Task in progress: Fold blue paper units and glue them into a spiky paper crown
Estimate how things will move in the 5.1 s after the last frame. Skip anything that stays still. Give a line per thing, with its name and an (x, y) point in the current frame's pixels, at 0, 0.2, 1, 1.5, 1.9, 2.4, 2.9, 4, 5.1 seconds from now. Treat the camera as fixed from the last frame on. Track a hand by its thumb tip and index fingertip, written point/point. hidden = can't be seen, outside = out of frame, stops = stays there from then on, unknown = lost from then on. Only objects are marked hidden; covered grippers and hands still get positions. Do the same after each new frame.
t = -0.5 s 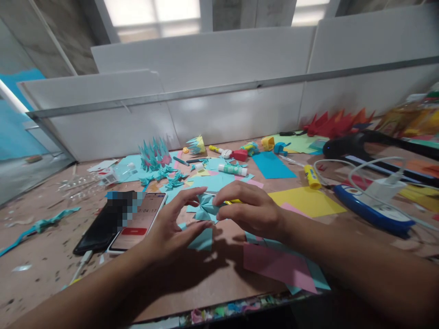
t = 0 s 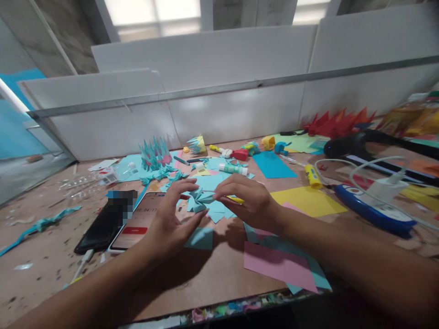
small folded light-blue paper unit: (202, 199) (202, 200) (205, 199) (201, 202) (206, 197) (213, 208) stops
spiky blue and pink paper crown: (156, 155) (156, 155) (156, 155) (156, 155) (156, 155) (156, 155) (157, 151) hidden (221, 146)
left hand: (204, 211)/(200, 189) (204, 214)/(200, 191) (207, 213)/(203, 191) (200, 198)/(196, 183) (175, 177)/(176, 170) (125, 134)/(134, 140) (153, 152)/(150, 151) unknown
right hand: (220, 199)/(214, 200) (220, 198)/(217, 202) (215, 193)/(210, 189) (215, 202)/(209, 202) (217, 195)/(214, 196) (226, 182)/(217, 171) (226, 191)/(216, 180) (222, 183)/(217, 170) (236, 144)/(226, 160)

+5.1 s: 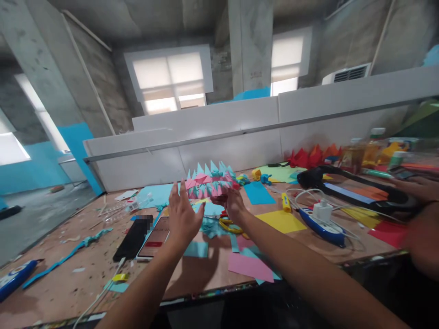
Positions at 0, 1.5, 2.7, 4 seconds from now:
spiky blue and pink paper crown: (211, 184) (196, 203) (188, 201) (208, 188)
left hand: (203, 204)/(186, 184) (179, 199)/(177, 187) (170, 193)/(173, 189) (199, 199)/(195, 199)
right hand: (221, 182)/(216, 192) (211, 192)/(210, 194) (212, 189)/(208, 196) (217, 187)/(224, 172)

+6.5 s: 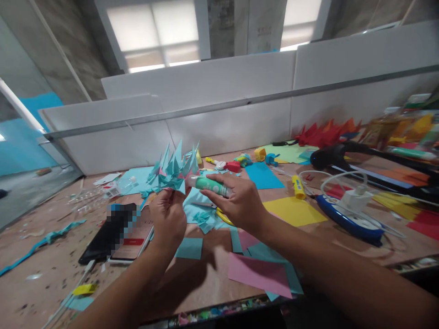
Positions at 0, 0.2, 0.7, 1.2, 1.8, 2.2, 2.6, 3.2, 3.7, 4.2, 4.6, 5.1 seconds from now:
small folded light-blue paper unit: (204, 218) (204, 218) (204, 218) (204, 218) (204, 218) (204, 218) (204, 218) (204, 218) (204, 218) (199, 214) (203, 212) (192, 186)
spiky blue and pink paper crown: hidden (176, 173) (178, 173) (179, 172) (179, 173) (179, 174) (179, 174) (178, 175) (166, 176) (169, 184) (176, 191) (185, 195)
green and white glue stick: (211, 186) (208, 185) (206, 187) (208, 187) (205, 186) (205, 186) (206, 185) (239, 158) (239, 175) (239, 190) (239, 190) hidden
right hand: (203, 192)/(204, 177) (205, 192)/(203, 178) (204, 194)/(203, 180) (203, 197)/(202, 182) (206, 194)/(201, 180) (207, 194)/(201, 182) (206, 193)/(200, 180) (236, 161)/(237, 157) (212, 197)/(206, 192) (205, 213)/(203, 214) (212, 201)/(210, 204) (205, 184)/(201, 188)

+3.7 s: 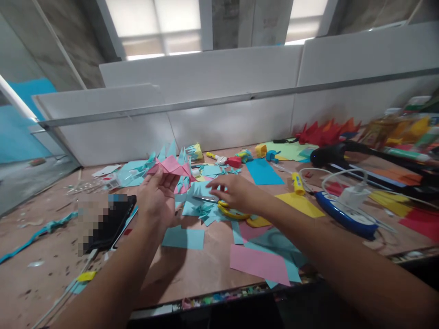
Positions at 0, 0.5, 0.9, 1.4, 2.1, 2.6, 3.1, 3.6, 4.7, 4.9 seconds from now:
small folded light-blue paper unit: (206, 211) (200, 207) (204, 205) (196, 178) (200, 181) (201, 179) stops
spiky blue and pink paper crown: (170, 168) (174, 176) (181, 184) (190, 187) (199, 188) (202, 186) (203, 188) stops
green and white glue stick: (242, 169) (241, 184) stops
left hand: (162, 169)/(161, 169) (164, 166)/(160, 173) (164, 168)/(161, 174) (190, 178)/(187, 181) (198, 175)/(200, 172) (207, 181)/(204, 173) (207, 184)/(206, 173) (205, 184)/(207, 172) (200, 182)/(213, 180) (208, 184)/(214, 178)
right hand: (214, 191)/(209, 186) (207, 207)/(205, 208) (214, 195)/(211, 198) (211, 176)/(207, 180) (210, 179)/(207, 181) (210, 182)/(207, 181) (211, 182)/(208, 181) (211, 179)/(209, 179) (215, 183)/(210, 180) (214, 186)/(208, 184)

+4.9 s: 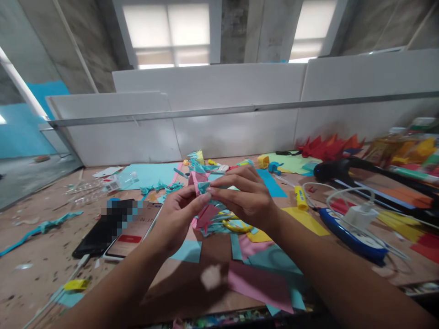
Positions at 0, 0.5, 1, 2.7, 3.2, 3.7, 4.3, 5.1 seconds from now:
spiky blue and pink paper crown: (204, 199) (202, 198) (206, 201) (198, 184) (193, 184) (194, 186) (208, 200) (209, 202)
left hand: (208, 194)/(214, 188) (205, 188)/(208, 189) (205, 191)/(206, 194) (185, 179)/(184, 183) (182, 177)/(183, 182) (190, 185)/(194, 192) (201, 185)/(203, 184) (204, 188)/(200, 195)

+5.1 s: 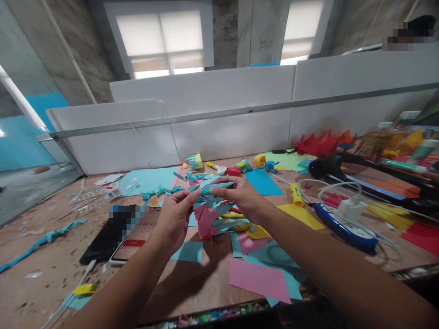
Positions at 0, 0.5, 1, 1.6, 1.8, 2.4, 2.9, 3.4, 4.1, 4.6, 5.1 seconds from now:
small folded light-blue paper unit: hidden hidden hidden hidden hidden (197, 175) (191, 180) (186, 185) (186, 186) (189, 183) hidden
spiky blue and pink paper crown: (207, 204) (212, 202) (210, 198) (201, 194) (198, 191) (189, 183) (187, 183) (186, 183) (187, 184) stops
left hand: (202, 190)/(199, 197) (204, 194)/(217, 199) (207, 196)/(210, 199) (205, 198)/(209, 194) (202, 196)/(205, 185) (207, 209)/(202, 187) (208, 210)/(201, 196) (206, 211)/(200, 195) (206, 213)/(204, 196) (210, 209)/(200, 195) (198, 199)/(198, 198)
right hand: (210, 192)/(211, 186) (219, 179)/(218, 178) (245, 159)/(243, 171) (231, 170)/(231, 171) (217, 183)/(221, 177) (207, 196)/(197, 168) (199, 195)/(192, 179) (199, 196)/(190, 184) (200, 199)/(191, 185) (216, 184)/(214, 159) (236, 193)/(241, 191)

